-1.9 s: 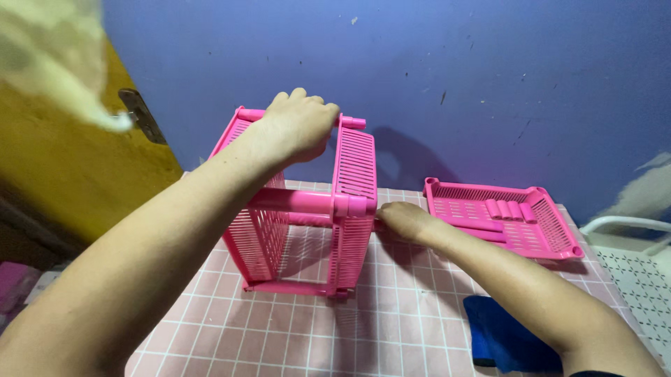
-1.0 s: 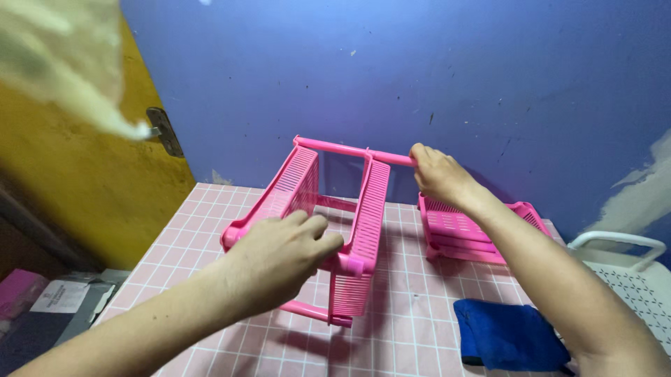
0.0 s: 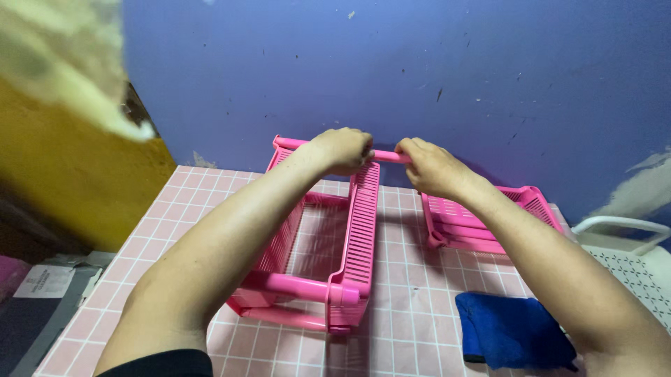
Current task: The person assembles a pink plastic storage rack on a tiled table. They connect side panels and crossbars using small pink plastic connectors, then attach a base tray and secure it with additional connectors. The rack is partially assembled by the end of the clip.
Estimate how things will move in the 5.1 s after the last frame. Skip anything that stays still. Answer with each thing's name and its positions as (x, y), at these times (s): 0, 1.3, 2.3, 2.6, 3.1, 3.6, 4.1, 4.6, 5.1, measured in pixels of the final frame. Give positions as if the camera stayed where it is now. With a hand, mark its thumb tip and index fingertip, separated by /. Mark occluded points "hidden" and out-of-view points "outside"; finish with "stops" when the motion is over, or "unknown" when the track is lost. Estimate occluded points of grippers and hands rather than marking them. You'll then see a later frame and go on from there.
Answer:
pink two-tier plastic rack: (312, 236) (314, 235) (319, 226) (319, 226) (319, 226) (319, 226) (319, 226) (313, 241) (342, 243)
long pink plastic tube: (403, 158) (414, 160) (478, 201) (465, 210) (456, 216) (464, 215) stops
left hand: (373, 152)/(367, 148) (376, 157)/(376, 144) (436, 192)/(439, 193) (432, 204)/(434, 203) (432, 209)/(432, 208) (444, 187)/(444, 190) (408, 205)/(394, 196) (346, 321)/(332, 283) (389, 313)/(369, 273)
right hand: (410, 165)/(399, 151) (394, 162)/(390, 147) (498, 206)/(492, 195) (485, 216)/(483, 207) (477, 221)/(473, 213) (492, 206)/(487, 196) (445, 232)/(436, 212) (376, 328)/(354, 248) (405, 300)/(388, 247)

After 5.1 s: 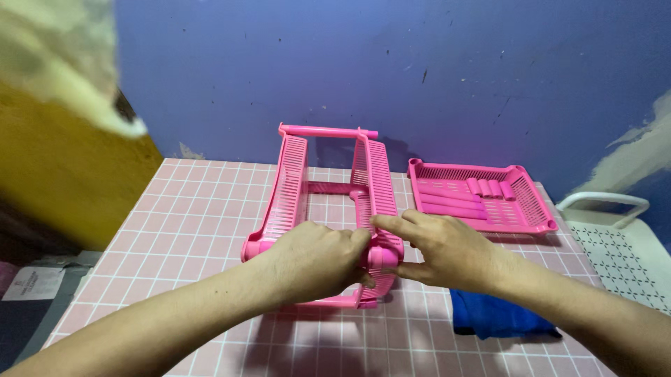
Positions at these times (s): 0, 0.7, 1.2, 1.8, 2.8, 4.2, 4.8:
pink two-tier plastic rack: (327, 218) (335, 215) (334, 215) (328, 220) (328, 209) (345, 190) (341, 190)
left hand: (374, 282)/(355, 245) (372, 287)/(350, 268) (383, 287)/(355, 259) (373, 126)/(357, 121) (373, 122)/(355, 121) (396, 83)/(377, 74) (398, 95)/(378, 100)
right hand: (391, 270)/(372, 219) (397, 283)/(376, 230) (404, 276)/(375, 224) (376, 148)/(388, 123) (372, 147)/(382, 116) (431, 117)/(440, 96) (386, 115)/(386, 102)

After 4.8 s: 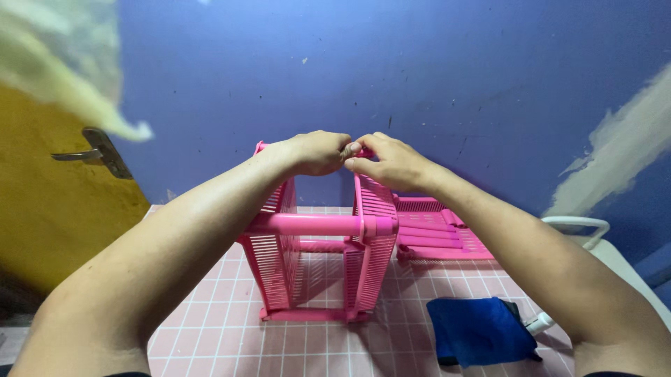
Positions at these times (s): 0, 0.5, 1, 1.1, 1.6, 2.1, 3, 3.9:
pink two-tier plastic rack: (320, 232) (323, 234) (317, 213) (320, 227) (323, 275) (322, 285) (323, 291) (321, 292)
left hand: (362, 147)/(349, 152) (365, 147)/(347, 159) (345, 159)/(325, 159) (345, 186)/(330, 179) (348, 331)/(339, 301) (351, 262)/(344, 244) (361, 200)/(347, 201) (322, 244)/(308, 189)
right hand: (352, 164)/(354, 154) (356, 163)/(359, 156) (355, 183)/(367, 141) (356, 213)/(369, 160) (371, 344)/(379, 297) (375, 291)/(387, 272) (359, 214)/(360, 195) (356, 253)/(374, 194)

